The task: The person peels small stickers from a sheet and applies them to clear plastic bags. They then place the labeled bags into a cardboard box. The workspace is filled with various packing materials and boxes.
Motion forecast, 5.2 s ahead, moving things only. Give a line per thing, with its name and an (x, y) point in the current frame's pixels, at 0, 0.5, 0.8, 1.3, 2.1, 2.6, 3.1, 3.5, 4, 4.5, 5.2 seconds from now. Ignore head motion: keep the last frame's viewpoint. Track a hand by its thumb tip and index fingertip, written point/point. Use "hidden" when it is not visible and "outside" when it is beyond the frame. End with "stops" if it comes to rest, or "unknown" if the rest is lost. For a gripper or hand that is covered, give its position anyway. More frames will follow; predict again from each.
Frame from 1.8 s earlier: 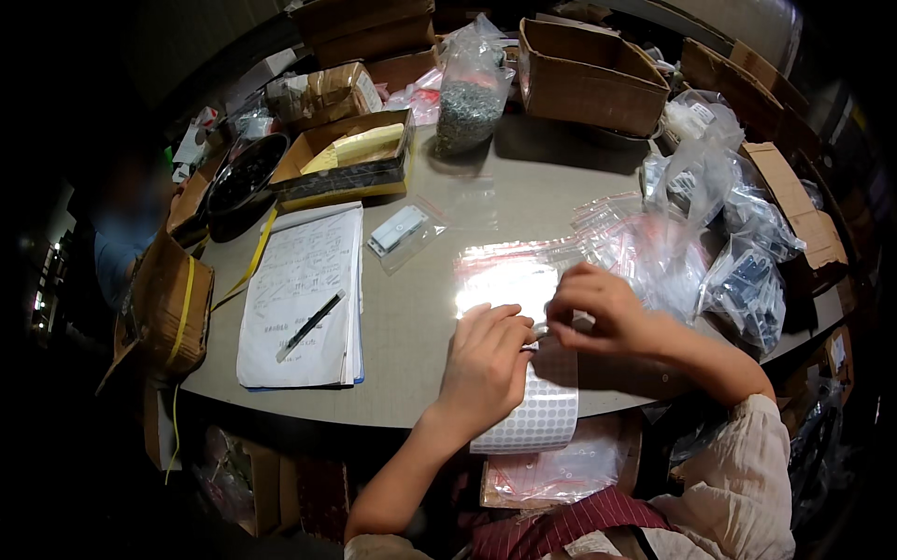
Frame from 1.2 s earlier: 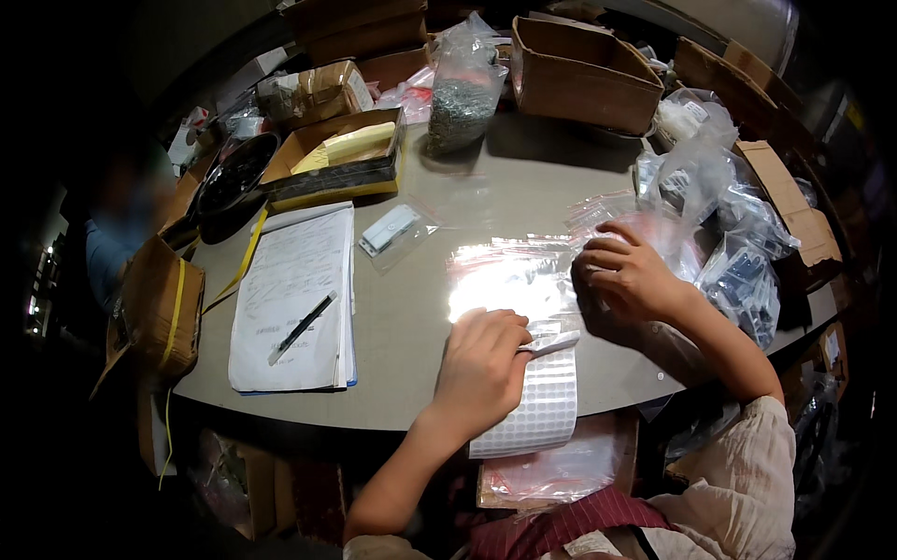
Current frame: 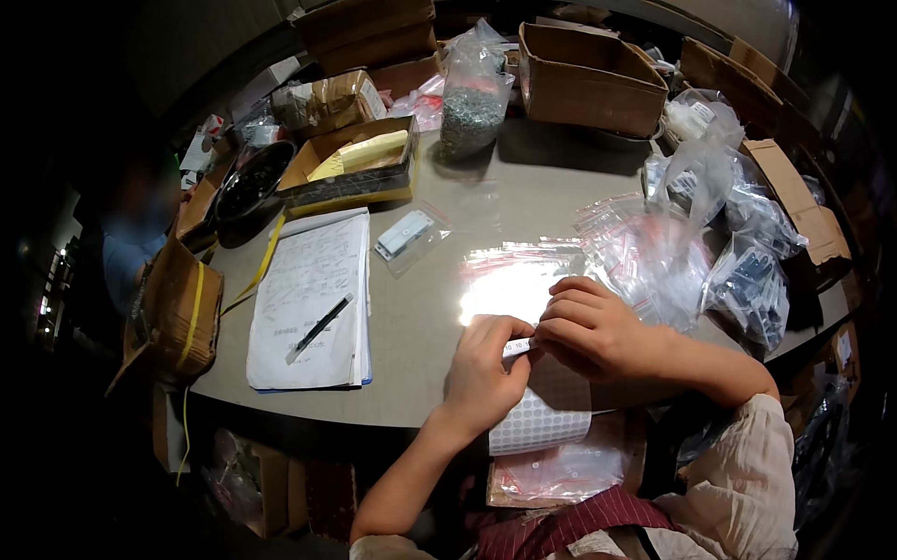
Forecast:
small clear zip bag: hidden hidden hidden hidden (549, 283) (487, 209) (527, 200) stops
left hand: (527, 352)/(524, 337) (538, 359)/(533, 341) (533, 358)/(529, 324) (524, 353)/(513, 307) (526, 351)/(517, 309) (531, 351)/(526, 322) (524, 349)/(509, 302) (512, 345)/(498, 296) (517, 346)/(507, 299) (518, 349)/(514, 306) (521, 350)/(515, 304)
right hand: (558, 353)/(544, 335) (547, 293)/(536, 275) (609, 300)/(599, 289) (561, 354)/(543, 328) (531, 265)/(528, 256) (510, 223)/(512, 220) (567, 342)/(553, 315) (545, 341)/(538, 327) (568, 268)/(563, 258) (589, 275)/(587, 270) (590, 294)/(582, 283)

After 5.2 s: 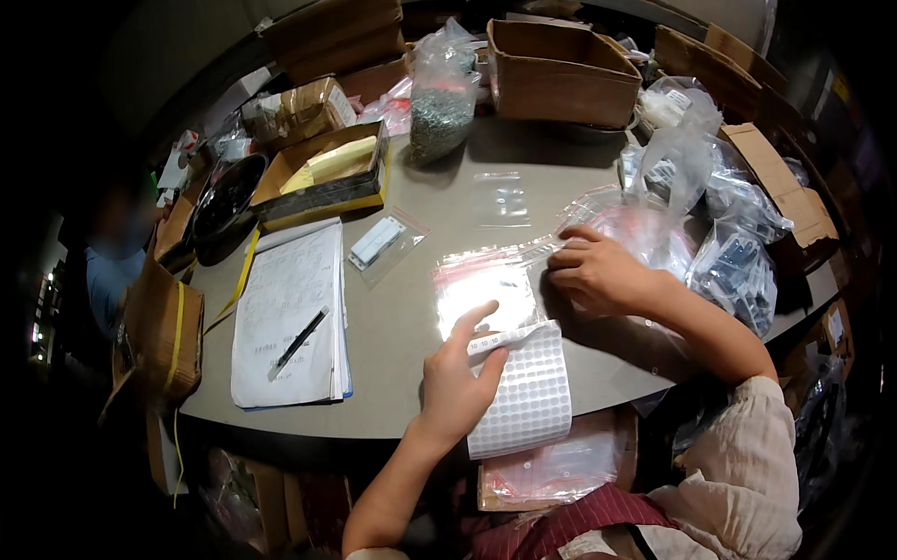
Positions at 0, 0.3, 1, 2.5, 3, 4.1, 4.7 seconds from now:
left hand: (502, 353)/(492, 307) (497, 351)/(476, 296) (495, 359)/(483, 293) (493, 351)/(475, 287) (497, 354)/(482, 287) (502, 349)/(481, 295) (390, 465)/(381, 453)
right hand: (570, 292)/(561, 281) (560, 335)/(542, 317) (530, 346)/(507, 324) (537, 350)/(518, 330) (515, 343)/(501, 329) (575, 302)/(562, 288) (545, 284)/(529, 266)

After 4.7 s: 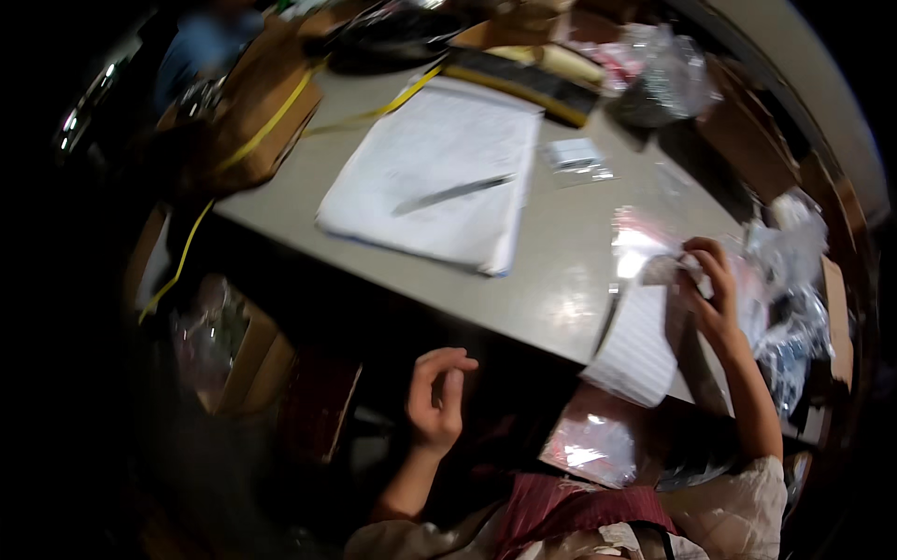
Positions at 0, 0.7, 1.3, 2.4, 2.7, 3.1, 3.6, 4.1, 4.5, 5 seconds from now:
white sheet of round stickers: (635, 346) (635, 346) (635, 346) (635, 346) (635, 346) (635, 346) (626, 357) (624, 356) (637, 365) (647, 370)
small clear zip bag: hidden hidden hidden (410, 373) (623, 226) (623, 224) (603, 242) (603, 242) (603, 242) (597, 248)
left hand: (456, 372)/(455, 355) (448, 381)/(442, 376) (455, 378)/(451, 373) (391, 380)/(351, 316) (620, 252)/(619, 166) (627, 271)/(637, 226) (631, 303)/(637, 295) (617, 306)/(624, 304) (619, 333)/(630, 319) (624, 334)/(638, 325)
right hand: (685, 279)/(685, 257) (746, 288)/(750, 267) (731, 260)/(736, 241) (680, 305)/(682, 273) (663, 308)/(668, 273) (664, 326)/(666, 289) (646, 305)/(652, 279) (646, 302)/(650, 286) (592, 258)/(598, 244) (605, 253)/(602, 226)

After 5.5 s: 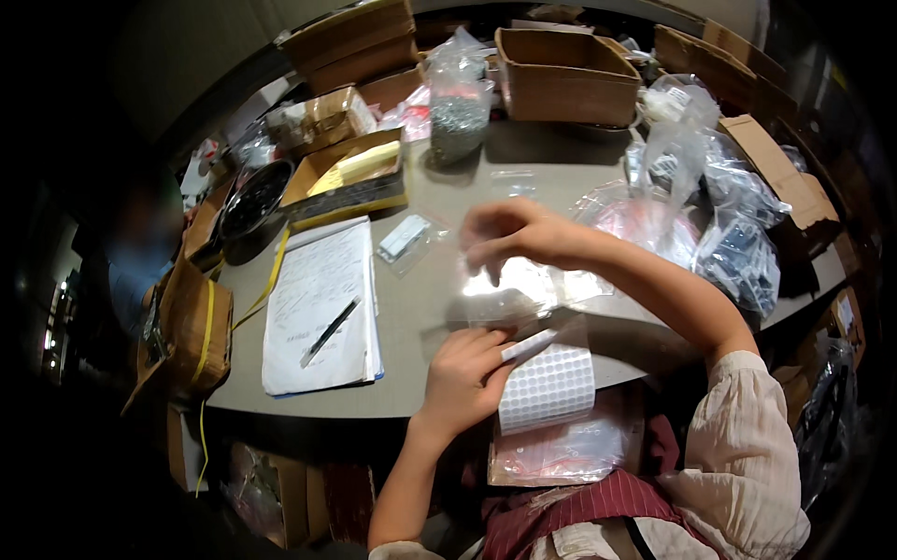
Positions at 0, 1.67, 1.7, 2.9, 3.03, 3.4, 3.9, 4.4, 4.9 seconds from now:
white sheet of round stickers: (549, 378) (549, 384) (549, 385) (462, 364) (462, 364) (462, 280) (499, 224) stops
stack of clear zip bags: (507, 290) (503, 303) (503, 303) (583, 353) (521, 416) (509, 362) (668, 213) (725, 292) (704, 301)
loose pile of labeled zip bags: (634, 228) (634, 228) (634, 228) (634, 228) (634, 228) (634, 228) (634, 228) (643, 254) (637, 252)
small clear zip bag: (514, 186) (514, 186) (514, 186) (494, 187) (497, 180) (445, 143) hidden hidden hidden
left hand: (507, 360)/(518, 348) (506, 367)/(516, 343) (505, 367)/(516, 344) (484, 198)/(480, 190) (488, 191)/(485, 188) (421, 161)/(417, 160) (541, 468)/(559, 451) (638, 351)/(648, 313) (635, 313)/(645, 247)
right hand: (471, 257)/(473, 254) (508, 298)/(492, 278) (511, 299)/(494, 280) (617, 345)/(580, 333) (549, 410)/(493, 398) (512, 352)/(466, 322) (701, 228)/(683, 205) (754, 290)/(734, 264) (731, 297)/(717, 272)

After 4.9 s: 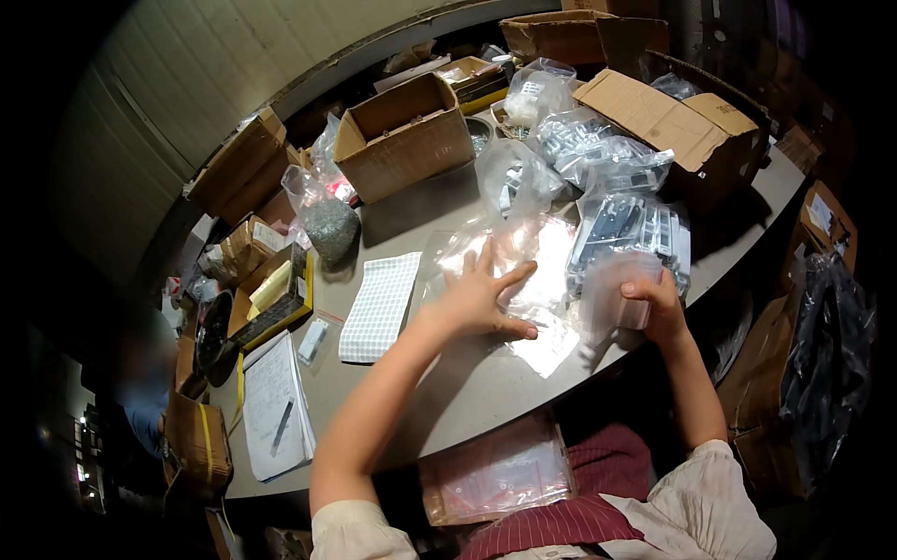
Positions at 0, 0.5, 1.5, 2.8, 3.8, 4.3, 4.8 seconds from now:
stack of clear zip bags: (617, 297) (592, 307) (518, 152) (552, 186) (541, 184) (556, 206) (556, 208)
loose pile of labeled zip bags: (516, 280) (524, 268) (528, 256) (504, 481) stops
small clear zip bag: hidden hidden hidden (445, 269) (442, 249) (465, 473) hidden
left hand: (531, 341)/(530, 268) (516, 303)/(527, 255) (505, 304)/(526, 235) (470, 484)/(478, 461) (438, 279)/(435, 269) (476, 494)/(483, 482) (482, 526)/(506, 497)
right hand: (629, 289)/(610, 265) (604, 309)/(576, 278) (541, 143)/(543, 140) (567, 171)/(564, 164) (561, 179)/(559, 176) (572, 195)/(573, 191) (570, 195)/(570, 191)

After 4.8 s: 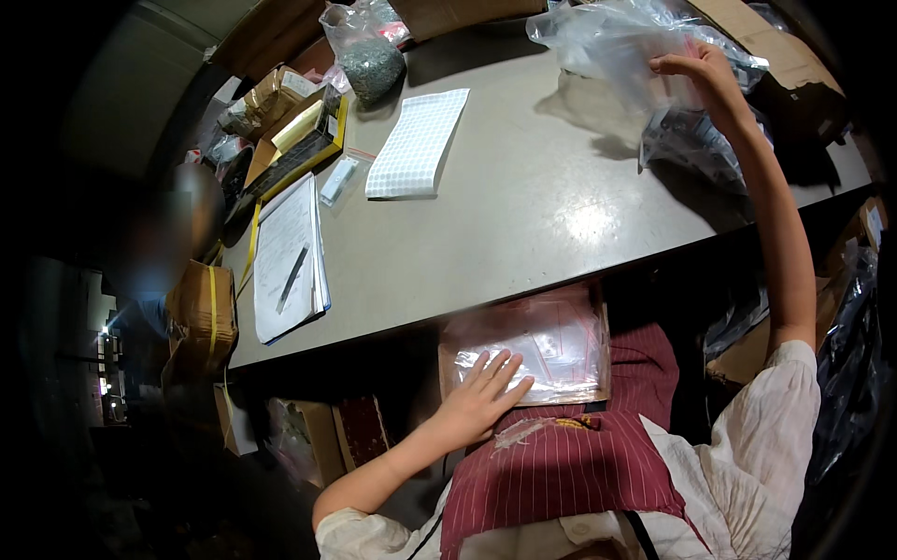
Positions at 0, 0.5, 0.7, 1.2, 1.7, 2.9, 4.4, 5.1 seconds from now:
shallow cardboard box of zip bags: (526, 350) (516, 381) (494, 426) (529, 184) (551, 120) (538, 112) stops
stack of clear zip bags: (638, 73) (626, 56) (633, 53) (628, 39) (576, 22) (411, 238) hidden (393, 151)
loose pile of labeled zip bags: (530, 356) (522, 373) (493, 412) (532, 184) (561, 128) (537, 108) stops
packet of red-striped zip bags: hidden hidden hidden hidden hidden hidden (279, 6) (291, 172)
left hand: (494, 412)/(528, 382) (471, 438)/(505, 417) (431, 487)/(477, 460) (432, 258)/(488, 232) (492, 157)/(517, 143) (405, 256)/(378, 233) outside/(278, 4) (293, 127)/(305, 136)
right hand: (656, 62)/(654, 62) (650, 50)/(645, 52) (660, 50)/(656, 54) (660, 37)/(654, 38) (595, 17)/(578, 5) (435, 235)/(419, 204) (460, 246)/(465, 238) (414, 149)/(388, 105)

